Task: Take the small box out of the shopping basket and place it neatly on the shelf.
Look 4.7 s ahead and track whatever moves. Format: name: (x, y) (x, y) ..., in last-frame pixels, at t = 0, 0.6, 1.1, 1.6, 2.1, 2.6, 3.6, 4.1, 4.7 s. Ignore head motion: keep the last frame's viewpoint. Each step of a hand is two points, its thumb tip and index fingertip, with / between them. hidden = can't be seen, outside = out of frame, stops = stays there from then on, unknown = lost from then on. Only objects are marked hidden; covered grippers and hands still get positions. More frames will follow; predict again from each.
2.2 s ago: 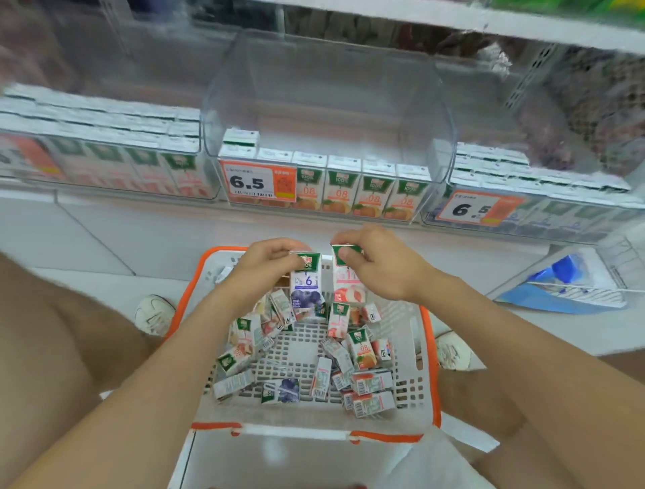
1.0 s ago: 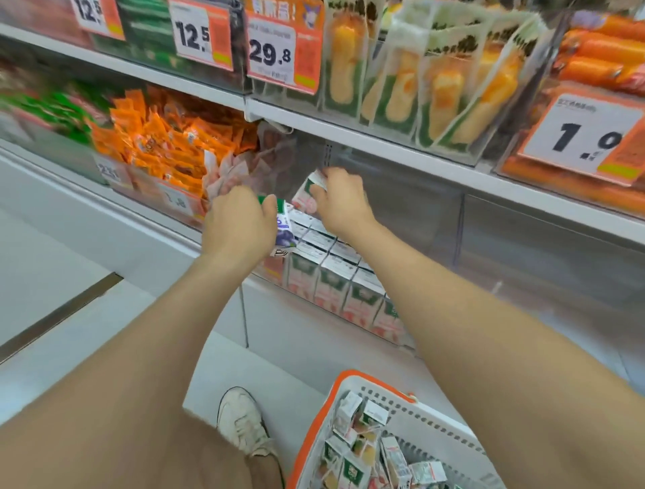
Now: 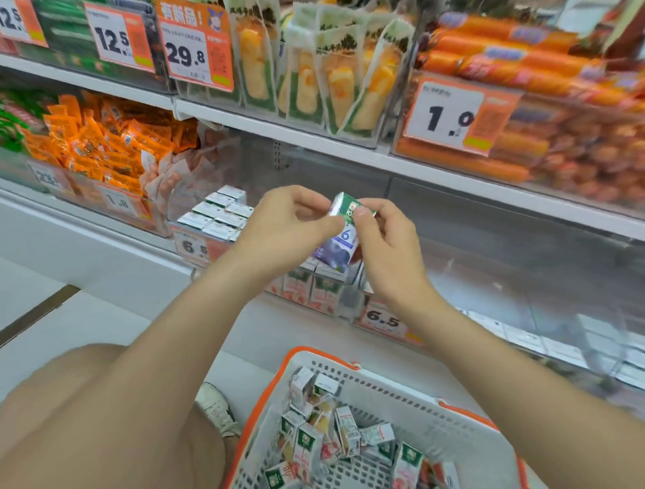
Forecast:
purple grape juice carton: (341, 234) (498, 285) outside outside outside stops
purple grape juice carton: outside outside outside outside outside outside outside (442, 460) (438, 353)
orange juice carton: outside outside outside outside outside outside outside (467, 454) (472, 272)
left hand: (341, 217)/(331, 209) (513, 308)/(521, 265) (644, 378)/outside outside/(644, 383) (584, 383)/(607, 388) outside outside (439, 433)/(437, 430) (428, 319)/(424, 318)
right hand: (356, 209)/(347, 207) (523, 236)/(506, 280) outside outside outside outside outside (461, 414)/(449, 405) (492, 273)/(484, 250)

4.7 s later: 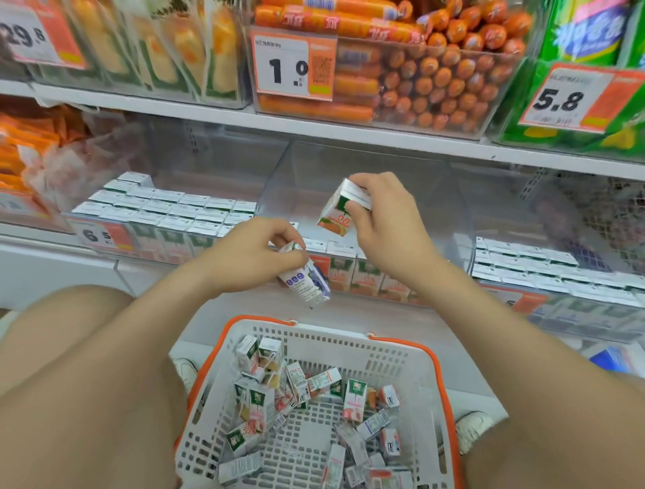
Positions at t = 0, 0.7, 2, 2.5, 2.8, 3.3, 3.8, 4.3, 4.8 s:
purple grape juice carton: (304, 276) (319, 241) (626, 245) (596, 263) (607, 273) (632, 294) hidden hidden hidden
orange juice carton: (343, 208) hidden (312, 232) stops
pink peach juice carton: (335, 466) (335, 466) (335, 466) (335, 466) (335, 466) (335, 466) (335, 466) outside (328, 432)
pink peach juice carton: (352, 443) (352, 443) (352, 443) (352, 443) (352, 443) (352, 443) (352, 443) (354, 443) (361, 417)
left hand: (308, 254)/(305, 255) (320, 201)/(294, 240) (548, 284)/(537, 265) (543, 291)/(531, 279) (496, 284)/(509, 280) (333, 373)/(343, 379) (332, 455)/(338, 441) (338, 472)/(320, 457) (324, 432)/(329, 415)
right hand: (356, 206)/(350, 187) (327, 233)/(313, 215) (623, 245)/(634, 223) (591, 259)/(578, 263) (581, 253)/(551, 253) (390, 398)/(391, 405) (369, 422)/(361, 414) (358, 441)/(357, 438) (370, 405)/(366, 394)

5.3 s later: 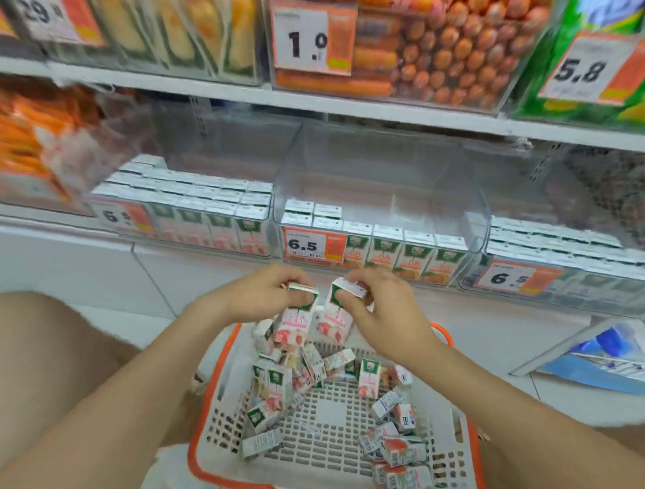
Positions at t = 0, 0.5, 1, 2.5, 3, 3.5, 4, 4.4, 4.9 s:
pink peach juice carton: (295, 318) (174, 188) (154, 197) (192, 143) (191, 161) (195, 169) stops
pink peach juice carton: (340, 312) (214, 154) (169, 156) (171, 164) stops
pink peach juice carton: (277, 387) (277, 387) (277, 387) (277, 387) (277, 387) (277, 387) (277, 387) (281, 385) (289, 368)
left hand: (314, 295)/(316, 297) (177, 158)/(173, 170) (141, 169)/(133, 190) (198, 202)/(189, 197) (200, 203)/(190, 198) (191, 204)/(188, 198) (249, 352)/(259, 353) (252, 383)/(285, 356) (285, 373)/(287, 358)
right hand: (338, 292)/(342, 277) (233, 159)/(231, 126) (172, 152)/(183, 155) (195, 141)/(201, 132) (196, 159)/(203, 163) (208, 171)/(201, 165) (296, 336)/(292, 346) (310, 365)/(320, 353) (318, 344)/(321, 352)

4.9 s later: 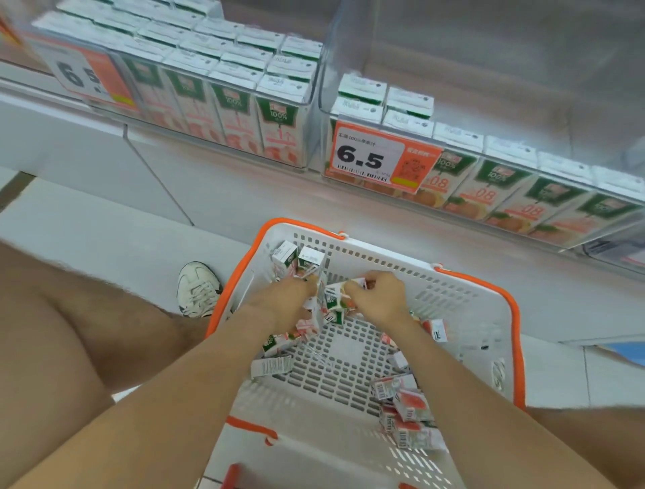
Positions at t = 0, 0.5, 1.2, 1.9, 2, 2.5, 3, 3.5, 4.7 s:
orange juice carton: (343, 293) (374, 272) (519, 87) (455, 112) hidden hidden hidden hidden (456, 116)
pink peach juice carton: (312, 302) (324, 308) (404, 131) (404, 134) (404, 124) (356, 86) outside (216, 5) hidden
orange juice carton: (364, 300) (364, 300) (364, 300) (364, 300) (364, 300) (364, 300) (364, 300) (364, 300) (350, 301)
left hand: (307, 310)/(311, 292) (335, 288)/(340, 268) (427, 82)/(422, 82) (446, 88)/(405, 67) (441, 78)/(408, 58) outside/(306, 9) (212, 53)/(200, 54) (223, 61)/(205, 61) (269, 340)/(273, 323)
right hand: (350, 285)/(353, 295) (358, 301)/(371, 267) (530, 39)/(547, 29) (478, 111)/(474, 142) (476, 84)/(464, 121) (376, 55)/(371, 37) outside (234, 11)/(240, 16) (375, 322)/(358, 287)

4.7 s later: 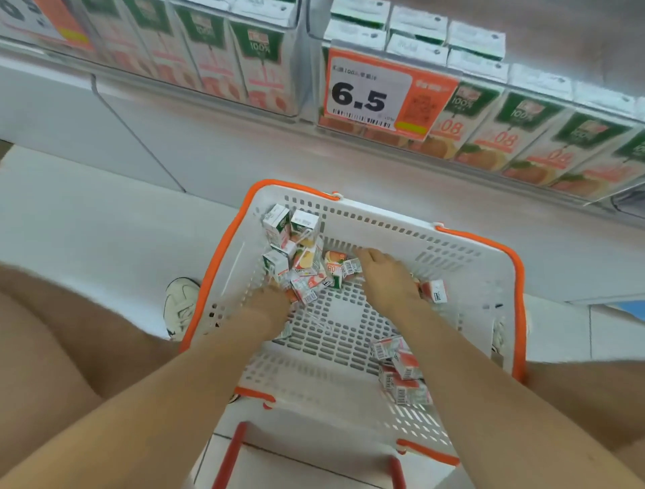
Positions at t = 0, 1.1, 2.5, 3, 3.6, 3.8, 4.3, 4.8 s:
orange juice carton: hidden (311, 276) (558, 63) outside (627, 50) (594, 68) stops
orange juice carton: (352, 266) (361, 262) hidden hidden (536, 53) stops
left hand: (269, 307)/(273, 290) (312, 236)/(284, 249) outside (526, 91)/(560, 66) (517, 148)/(513, 137) (438, 266)/(423, 278) (354, 317)/(349, 312) (351, 288)/(363, 262)
right hand: (378, 287)/(359, 252) (352, 259)/(369, 236) outside outside outside/(621, 9) (491, 255)/(507, 286) (456, 326)/(439, 314) (447, 339)/(431, 331)

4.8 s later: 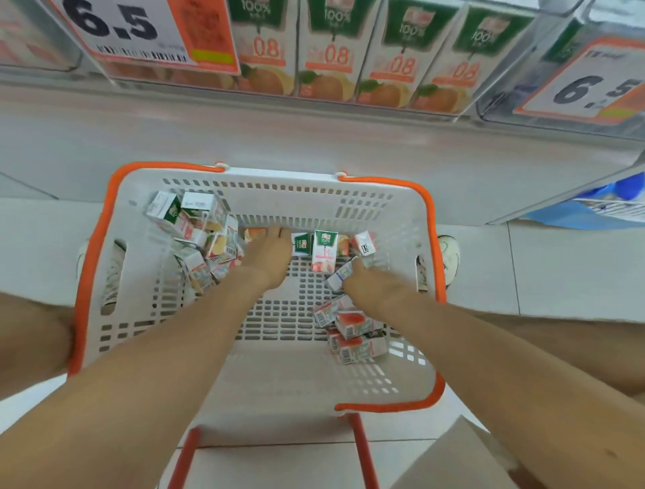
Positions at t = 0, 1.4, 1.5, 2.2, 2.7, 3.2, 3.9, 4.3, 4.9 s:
purple grape juice carton: (298, 244) (172, 89) outside outside outside outside outside outside outside
left hand: (276, 262)/(283, 232) outside outside outside outside unknown
right hand: (376, 291)/(362, 286) outside/(361, 7) unknown

